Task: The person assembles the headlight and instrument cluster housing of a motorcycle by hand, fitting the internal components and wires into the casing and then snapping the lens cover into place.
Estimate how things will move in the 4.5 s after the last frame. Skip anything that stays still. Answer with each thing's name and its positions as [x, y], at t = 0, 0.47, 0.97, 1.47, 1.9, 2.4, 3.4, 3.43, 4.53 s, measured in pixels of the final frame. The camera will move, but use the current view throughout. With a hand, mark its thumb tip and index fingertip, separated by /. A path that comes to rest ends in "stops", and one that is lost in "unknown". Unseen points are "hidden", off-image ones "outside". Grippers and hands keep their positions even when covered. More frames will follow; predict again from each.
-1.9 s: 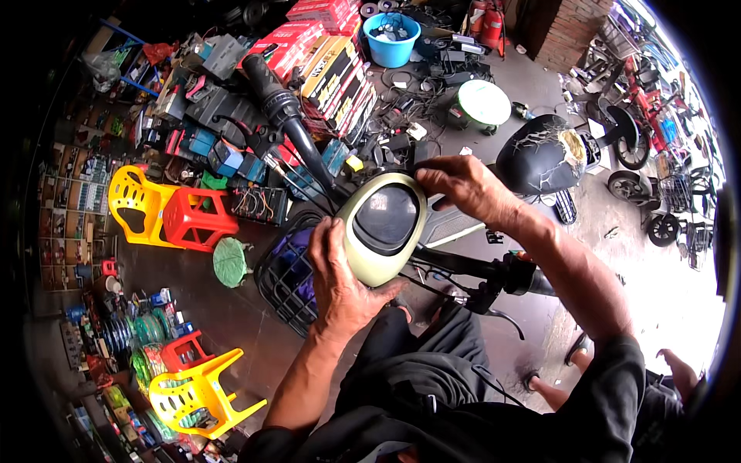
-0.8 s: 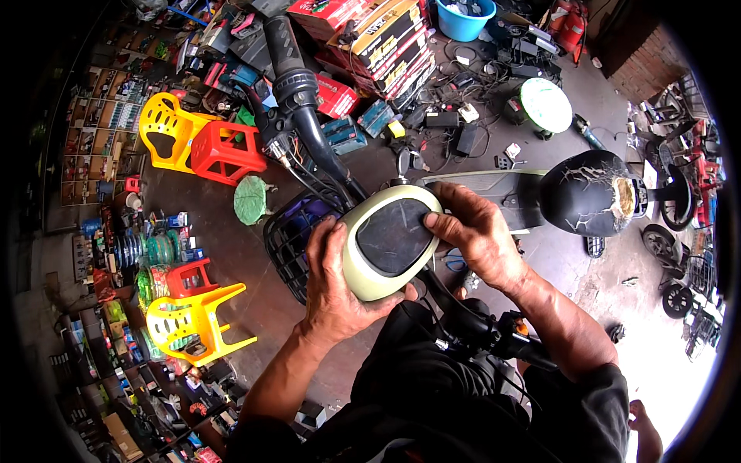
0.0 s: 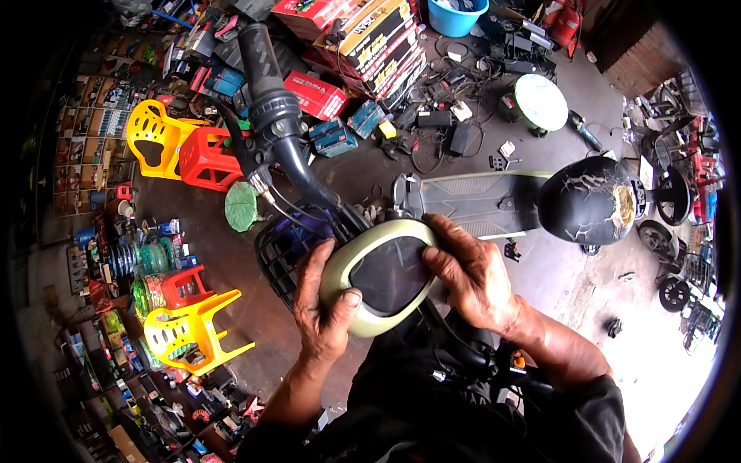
pale green headlight housing shell: [368, 284] [367, 281] [374, 276] [370, 277] [353, 262] [352, 197] [343, 218] [341, 221] [303, 168]
black scooter handlebar with instrument cluster: [391, 274] [396, 278] [392, 279] [385, 270] [371, 236] [391, 179] [377, 197] [374, 202] [380, 219]
left hand: [358, 293]/[329, 245] [373, 301]/[340, 246] [369, 283]/[352, 237] [363, 266]/[355, 233] [330, 198]/[331, 197] [314, 156]/[345, 146] [310, 202]/[336, 146] [310, 212]/[332, 144] [254, 172]/[305, 146]
right hand: [433, 257]/[433, 220] [427, 253]/[433, 222] [419, 258]/[427, 227] [404, 253]/[422, 242] [411, 224]/[423, 216] [432, 191]/[435, 193] [424, 216]/[425, 199] [425, 225]/[430, 195] [302, 279]/[320, 256]

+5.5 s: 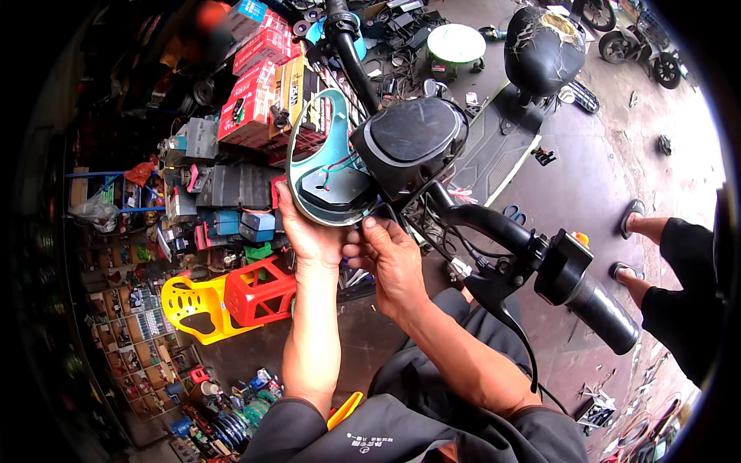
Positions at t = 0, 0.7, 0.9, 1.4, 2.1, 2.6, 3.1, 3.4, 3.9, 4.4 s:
pale green headlight housing shell: [322, 160] [322, 157] [324, 156] [317, 155] [321, 162] [322, 157] [320, 147] [347, 148] [341, 139] [349, 178]
round headlight unit with wires: [333, 189] [332, 189] [330, 187] [319, 188] [321, 186] [321, 186] [320, 184] [333, 184] [346, 169] [346, 182]
left hand: [271, 186]/[320, 160] [268, 180]/[316, 156] [265, 171]/[315, 149] [262, 149]/[322, 141] [274, 146]/[317, 134] [267, 150]/[315, 134] [271, 158]/[311, 137] [289, 180]/[301, 142] [288, 177]/[296, 153] [294, 157]/[328, 152]
right hand: [370, 219]/[361, 225] [369, 213]/[358, 224] [366, 212]/[357, 220] [365, 226]/[370, 207] [347, 220]/[351, 213] [333, 230]/[350, 205] [336, 224]/[349, 206] [360, 216]/[375, 193] [383, 204]/[383, 190] [383, 234]/[387, 216]

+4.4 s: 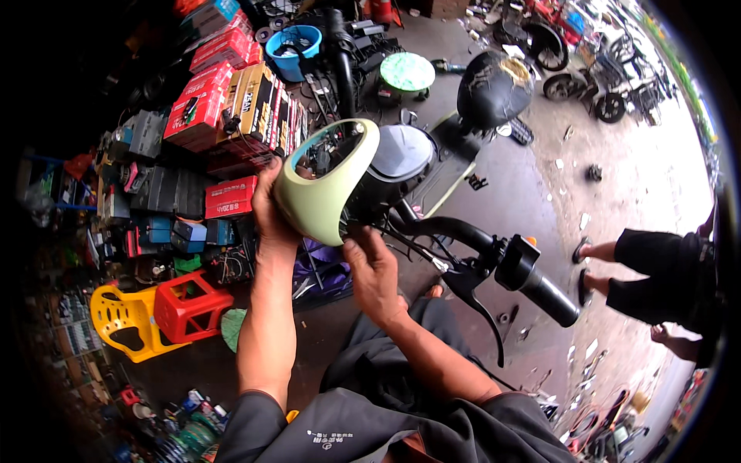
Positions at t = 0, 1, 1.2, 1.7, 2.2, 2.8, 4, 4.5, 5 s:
pale green headlight housing shell: [322, 188] [279, 183] [295, 185] [257, 174] [264, 163] [277, 168] [294, 183] [283, 185] [277, 190]
round headlight unit with wires: [322, 190] [309, 208] [316, 215] [284, 201] [279, 193] [296, 202] [320, 209] [307, 200] [306, 202]
left hand: [272, 160]/[305, 160] [257, 164]/[278, 165] [259, 165]/[281, 156] [272, 166]/[278, 162] [281, 186]/[294, 188] [276, 169]/[302, 174] [257, 187]/[280, 168] [249, 188]/[282, 169] [248, 195]/[274, 166]
right hand: [347, 243]/[348, 227] [344, 239]/[355, 228] [331, 248]/[356, 223] [324, 242]/[326, 223] [306, 260]/[333, 209] [319, 251]/[348, 211] [341, 228]/[336, 207] [332, 225]/[329, 203] [338, 221]/[331, 206]

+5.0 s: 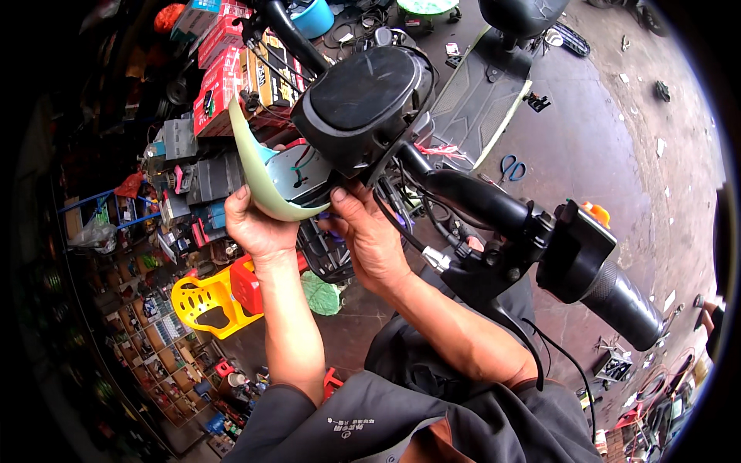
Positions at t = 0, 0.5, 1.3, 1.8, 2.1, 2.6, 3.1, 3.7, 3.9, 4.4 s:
pale green headlight housing shell: [264, 174] [255, 176] [251, 182] [266, 182] [313, 152] [348, 149] [351, 143] [368, 136] [363, 136] [371, 134]
round headlight unit with wires: [301, 176] [297, 180] [299, 181] [306, 177] [292, 162] [318, 145] hidden hidden hidden hidden
left hand: [235, 189]/[262, 146] [244, 186]/[261, 142] [250, 181]/[257, 144] [250, 181]/[254, 142] [262, 161]/[264, 130] [289, 124]/[286, 100] [300, 105]/[294, 93] [314, 100]/[310, 91] [321, 98]/[316, 91] [328, 94]/[327, 90]
right hand: [337, 190]/[335, 171] [338, 190]/[331, 173] [347, 193]/[340, 173] [355, 189]/[345, 173] [366, 185]/[347, 176] [352, 203]/[346, 174] [406, 366]/[396, 317] outside [367, 8]/[422, 26] [400, 53]/[416, 56]

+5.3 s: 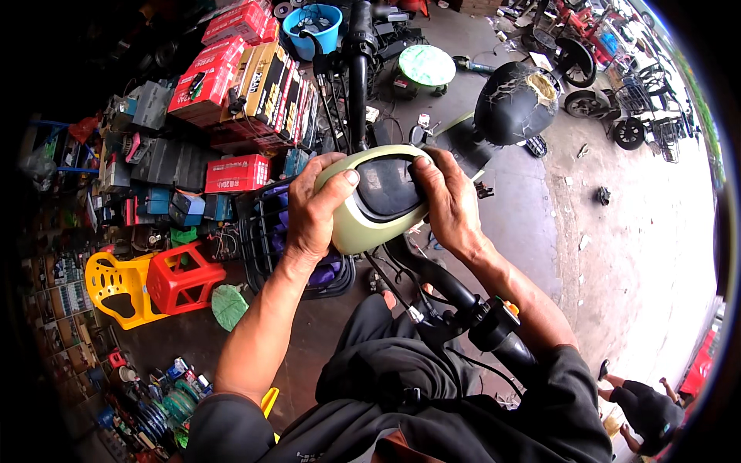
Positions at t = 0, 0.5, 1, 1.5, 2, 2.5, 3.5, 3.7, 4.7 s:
pale green headlight housing shell: [370, 208] [368, 208] [365, 207] [361, 206] [366, 197] [374, 179] [370, 169] [378, 172] [403, 173]
round headlight unit with wires: hidden hidden hidden hidden hidden hidden [331, 186] [341, 191] [388, 191]
black scooter handlebar with instrument cluster: [389, 186] [390, 183] [388, 183] [387, 183] [389, 177] [394, 159] [393, 158] [398, 163] [385, 144]
left hand: [347, 171]/[349, 161] [350, 166]/[350, 164] [341, 146]/[362, 159] [339, 147]/[362, 160] [338, 139]/[367, 153] [331, 126]/[370, 139] [279, 164]/[313, 146] [284, 187]/[314, 169] [366, 233]/[356, 192]
right hand: [423, 160]/[424, 154] [431, 158]/[422, 156] [429, 156]/[416, 157] [428, 156]/[413, 160] [433, 150]/[420, 162] [436, 134]/[421, 139] [438, 128]/[421, 140] [440, 135]/[425, 148] [435, 153]/[435, 119]

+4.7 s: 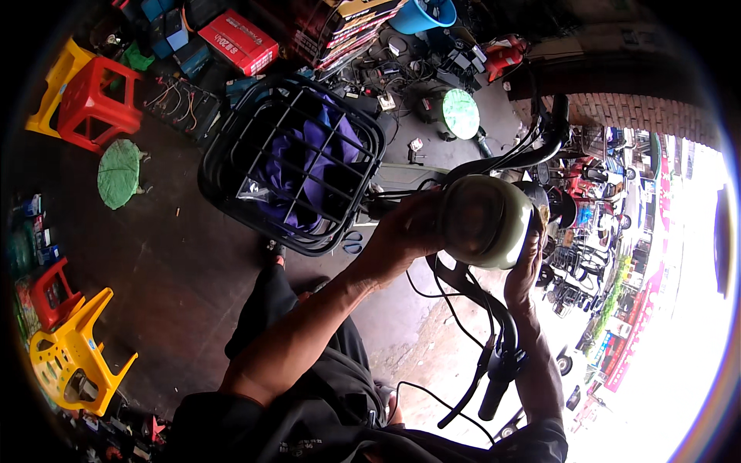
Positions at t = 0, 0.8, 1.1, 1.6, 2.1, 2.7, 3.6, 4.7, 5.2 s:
pale green headlight housing shell: [500, 222] [511, 237] [510, 248] [495, 241] [495, 227] [487, 232] [416, 147] [491, 149] [518, 165]
round headlight unit with wires: [472, 219] [489, 239] [488, 251] [474, 238] [470, 221] [466, 218] [461, 213] [496, 193] [506, 207]
black scooter handlebar with instrument cluster: [534, 208] [539, 218] [538, 223] [526, 226] [524, 234] stops
left hand: [448, 241]/[443, 194] [451, 242]/[451, 215] [453, 239]/[449, 226] [435, 237]/[436, 220] [472, 285]/[481, 164] [456, 274]/[503, 180] [367, 132]/[412, 140] [462, 130]/[482, 140] [520, 164]/[508, 146]
right hand: [530, 232]/[530, 205] [487, 304]/[538, 210] [477, 308]/[533, 219] [471, 306]/[524, 207] [488, 282]/[532, 204] [530, 224]/[531, 210] [448, 253]/[467, 186] [476, 212]/[518, 169] [502, 231]/[519, 180]

